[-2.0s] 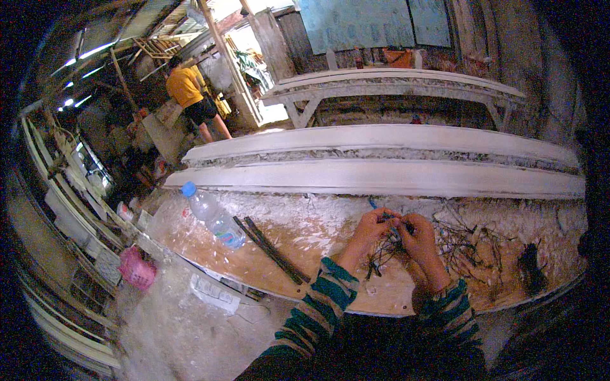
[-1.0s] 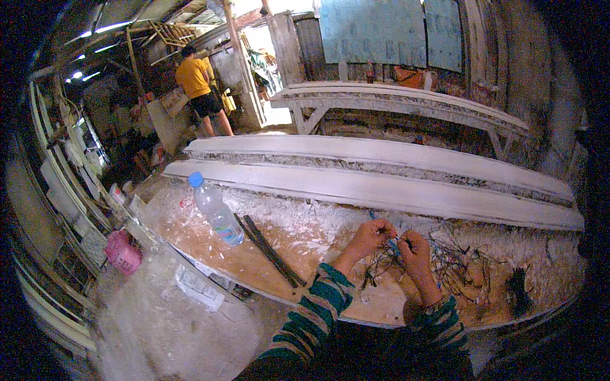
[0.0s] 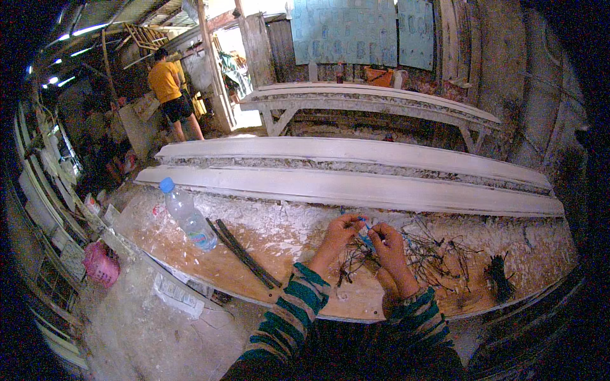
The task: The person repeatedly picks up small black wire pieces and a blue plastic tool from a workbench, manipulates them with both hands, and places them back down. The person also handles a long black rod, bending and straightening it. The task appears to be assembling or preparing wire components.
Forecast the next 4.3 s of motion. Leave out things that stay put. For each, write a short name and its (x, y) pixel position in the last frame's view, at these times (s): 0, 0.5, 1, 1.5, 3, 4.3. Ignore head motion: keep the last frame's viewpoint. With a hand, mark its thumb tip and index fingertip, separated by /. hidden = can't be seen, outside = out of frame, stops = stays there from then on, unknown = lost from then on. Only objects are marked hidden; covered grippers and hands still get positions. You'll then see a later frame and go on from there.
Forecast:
short blue plastic strip: (365, 230) (363, 232) (358, 229) (370, 230) (372, 230) (346, 234)
left hand: (363, 223)/(365, 220) (357, 222)/(358, 220) (357, 217)/(356, 219) (368, 224)/(369, 222) (360, 228)/(364, 221) (335, 218)/(337, 216)
right hand: (371, 232)/(373, 235) (367, 232)/(369, 235) (363, 236)/(366, 238) (373, 230)/(375, 224) (371, 233)/(376, 230) (357, 253)/(362, 250)

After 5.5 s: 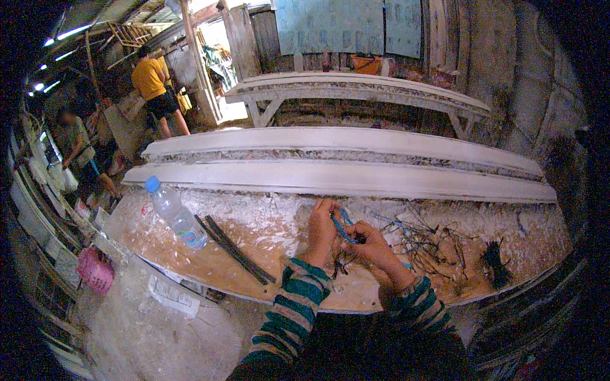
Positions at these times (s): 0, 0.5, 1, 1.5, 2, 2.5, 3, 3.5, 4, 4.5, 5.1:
short blue plastic strip: (341, 231) (330, 229) (329, 230) (352, 224) (357, 218) (381, 222) (348, 215) (348, 219) (382, 224) (352, 214) (348, 219)
left hand: (335, 212)/(335, 205) (320, 200)/(317, 197) (318, 202)/(315, 190) (344, 209)/(343, 205) (348, 209)/(343, 207) (374, 239)/(370, 237) (333, 206)/(328, 204) (336, 210)/(333, 208) (370, 242)/(367, 242) (336, 207)/(331, 206) (339, 210)/(335, 211)
right hand: (343, 249)/(344, 238) (340, 256)/(344, 247) (344, 262)/(335, 248) (368, 229)/(359, 231) (369, 223)/(370, 220) (389, 211)/(388, 201) (363, 227)/(365, 228) (359, 235)/(363, 234) (391, 209)/(393, 208) (365, 225)/(368, 222) (360, 235)/(363, 234)

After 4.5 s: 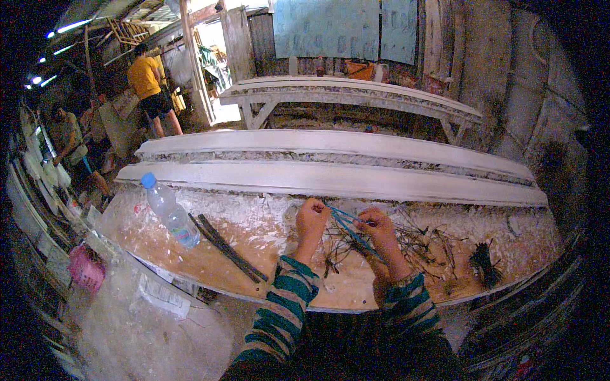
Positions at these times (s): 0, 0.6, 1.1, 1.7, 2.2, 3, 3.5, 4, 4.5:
short blue plastic strip: (343, 215) (339, 219) (371, 226) (352, 215) (337, 221) (375, 223) (362, 214) (335, 218) (347, 224)
left hand: (327, 208)/(323, 207) (330, 211)/(327, 212) (365, 239)/(362, 239) (336, 213)/(332, 215) (330, 209)/(328, 211) (371, 236)/(367, 238) (351, 218)/(343, 220) (326, 205)/(322, 204) (345, 213)/(342, 212)
right hand: (355, 226)/(358, 223) (350, 235)/(354, 234) (381, 211)/(384, 209) (367, 218)/(367, 216) (351, 236)/(349, 234) (379, 209)/(383, 211) (374, 213)/(375, 210) (348, 232)/(349, 231) (353, 229)/(359, 230)

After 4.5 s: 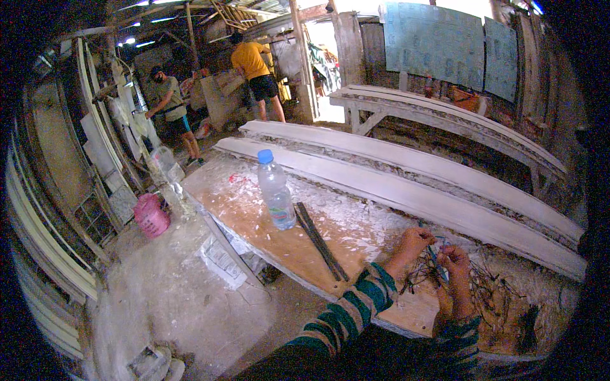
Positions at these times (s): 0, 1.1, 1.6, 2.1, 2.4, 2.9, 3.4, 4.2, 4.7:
short blue plastic strip: (434, 251) (455, 249) (426, 240) (425, 244) (423, 244) (428, 248) (448, 243) (459, 264) (453, 248)
left hand: (434, 239)/(430, 238) (449, 255)/(444, 255) (421, 228)/(418, 227) (423, 230)/(419, 231) (420, 230)/(417, 229) (427, 234)/(424, 232) (441, 247)/(437, 243) (453, 278)/(447, 279) (446, 252)/(442, 252)
right hand: (439, 256)/(444, 258) (466, 248)/(467, 240) (430, 263)/(431, 261) (424, 268)/(424, 260) (425, 271)/(425, 259) (429, 268)/(433, 261) (450, 253)/(456, 254) (464, 246)/(465, 243) (464, 246)/(466, 245)

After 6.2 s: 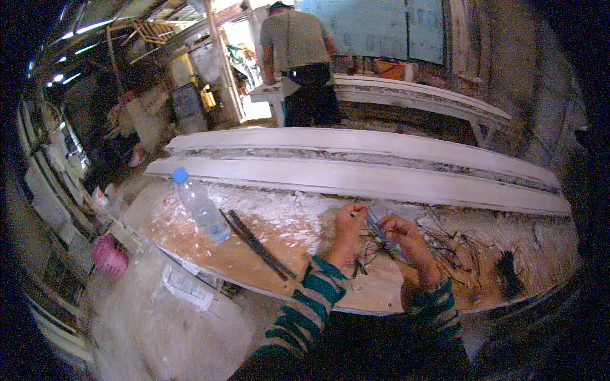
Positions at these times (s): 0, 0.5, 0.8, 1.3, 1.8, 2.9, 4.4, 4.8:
short blue plastic strip: (374, 224) (383, 211) (382, 211) (364, 217) (367, 217) hidden hidden hidden
long blue plastic strip: (391, 245) (391, 245) (391, 245) (391, 245) (391, 245) (399, 234) (413, 195) (412, 170)
left hand: (367, 210)/(365, 208) (366, 207)/(366, 209) (363, 204)/(365, 207) (353, 205)/(351, 205) (357, 204)/(355, 204) (375, 225)/(377, 220) (352, 207)/(356, 199) (362, 208)/(360, 203)
right hand: (388, 235)/(387, 234) (417, 211)/(407, 214) (411, 214)/(404, 216) (377, 235)/(381, 236) (381, 233)/(387, 235) (385, 236)/(390, 229) (436, 208)/(428, 193) (415, 210)/(411, 211)

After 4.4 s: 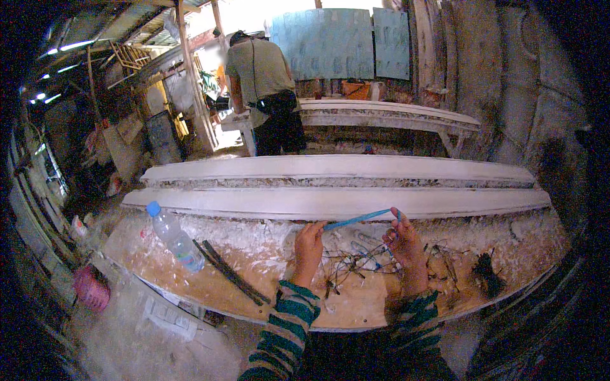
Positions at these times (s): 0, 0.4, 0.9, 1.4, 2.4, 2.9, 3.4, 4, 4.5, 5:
long blue plastic strip: (360, 218) (359, 194) (360, 198) (357, 197) (350, 217) (347, 218) (341, 219) (333, 219) (329, 222) (326, 228)
left hand: (320, 231)/(324, 223) (330, 231)/(328, 226) (344, 238)/(341, 232) (346, 238)/(345, 234) (352, 247)/(352, 243) (351, 245)/(353, 243) (348, 241)/(348, 240) stops
right hand: (401, 224)/(394, 210) (382, 228)/(378, 229) (366, 237)/(364, 234) (360, 244)/(362, 239) (356, 248)/(359, 246) (357, 248)/(359, 247) (357, 247)/(358, 245) (353, 255)/(351, 245) (355, 248)/(355, 244) (359, 244)/(359, 240)

